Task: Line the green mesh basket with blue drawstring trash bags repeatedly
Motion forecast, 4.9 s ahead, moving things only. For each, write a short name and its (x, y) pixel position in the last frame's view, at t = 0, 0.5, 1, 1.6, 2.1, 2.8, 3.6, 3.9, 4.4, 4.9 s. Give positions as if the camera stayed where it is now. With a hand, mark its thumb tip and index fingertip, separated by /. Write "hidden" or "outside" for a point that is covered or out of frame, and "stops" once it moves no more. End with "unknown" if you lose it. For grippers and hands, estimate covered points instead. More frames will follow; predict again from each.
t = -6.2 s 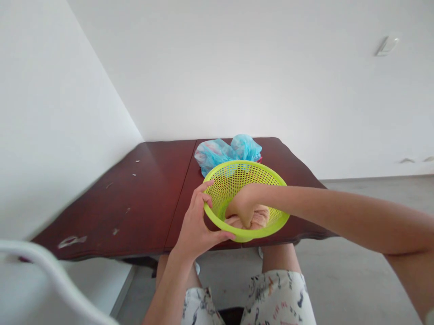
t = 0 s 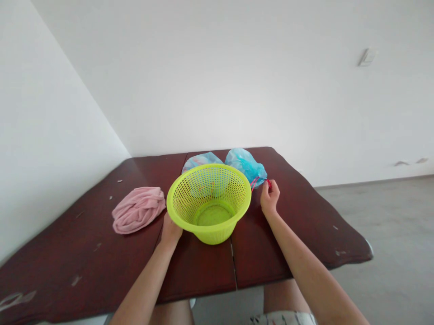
blue drawstring trash bag: (246, 166) (250, 166) (272, 197) (276, 218) (275, 221) (272, 228) (269, 229) (268, 233) (269, 238) (273, 241)
right hand: (266, 181)/(266, 189) (278, 173)/(276, 176) (325, 225)/(300, 229) (270, 260)/(269, 250) (273, 254)/(273, 264) (269, 249)/(283, 275) (257, 268)/(251, 266) (263, 272)/(261, 277) (265, 286)/(261, 297) (283, 291)/(275, 274)

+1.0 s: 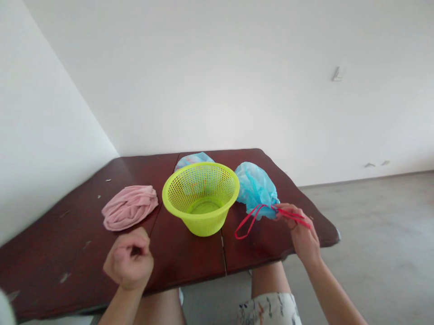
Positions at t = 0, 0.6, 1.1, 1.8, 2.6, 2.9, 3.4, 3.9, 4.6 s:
blue drawstring trash bag: (257, 190) (260, 208) (259, 210) (256, 215) (253, 215) (251, 216) (251, 219) (254, 220) (253, 223)
left hand: (125, 243)/(142, 247) (244, 256)/(239, 237) (237, 241)/(237, 242) (243, 270)/(240, 245) (232, 250)/(221, 252) (216, 272)/(208, 279) (237, 256)/(239, 256) (246, 259)/(248, 259) (218, 241)/(219, 243)
right hand: (299, 211)/(280, 217) (256, 247)/(255, 238) (257, 241)/(258, 249) (254, 236)/(266, 257) (243, 251)/(239, 249) (248, 253)/(246, 257) (249, 261)/(245, 270) (263, 263)/(256, 248) (276, 242)/(275, 246)

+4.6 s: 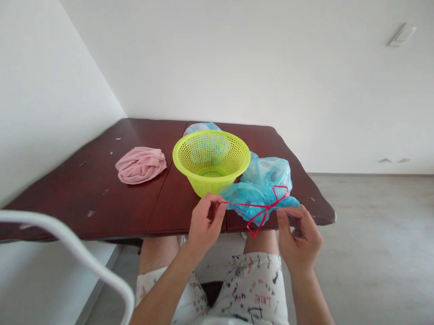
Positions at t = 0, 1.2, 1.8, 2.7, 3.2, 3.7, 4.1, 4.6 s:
blue drawstring trash bag: (262, 190) (258, 189) (260, 204) (268, 214) (281, 214) (282, 209) (274, 206) (264, 211)
left hand: (223, 203)/(224, 204) (242, 213)/(241, 219) (214, 195)/(217, 208) (244, 218)/(235, 220) (245, 210)/(240, 191) (269, 229)/(271, 200) (255, 213)/(247, 179) (234, 203)/(241, 180)
right hand: (280, 211)/(279, 214) (248, 224)/(270, 190) (310, 204)/(304, 204) (274, 222)/(273, 212) (292, 230)/(288, 202) (277, 210)/(282, 195) (262, 209)/(258, 185) (296, 204)/(291, 195)

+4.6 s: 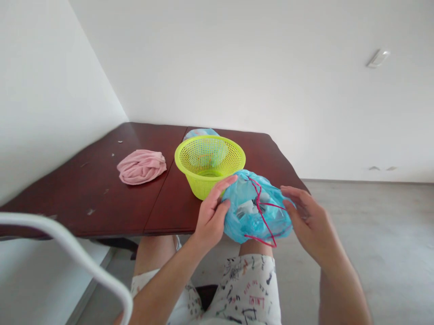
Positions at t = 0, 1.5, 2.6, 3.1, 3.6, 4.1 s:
blue drawstring trash bag: (256, 208) (255, 207) (264, 221) (268, 262) (265, 253) (271, 228)
left hand: (229, 200)/(236, 180) (270, 228)/(269, 215) (227, 243)/(241, 216) (180, 212)/(247, 215) outside/(273, 221) (242, 180)/(239, 183)
right hand: (284, 201)/(281, 194) (271, 212)/(274, 207) (300, 208)/(300, 211) (262, 218)/(258, 217) (268, 208)/(269, 208) (307, 188)/(298, 184)

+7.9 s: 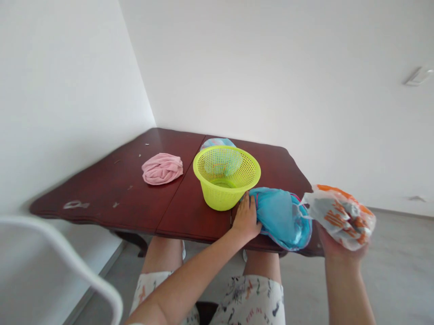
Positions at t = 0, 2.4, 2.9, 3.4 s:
white and orange plastic bag: (340, 217) (207, 274) (218, 263) (175, 252)
right hand: (359, 213)/(357, 208) (201, 284)/(197, 270) (237, 250)/(226, 259) (178, 267)/(183, 236)

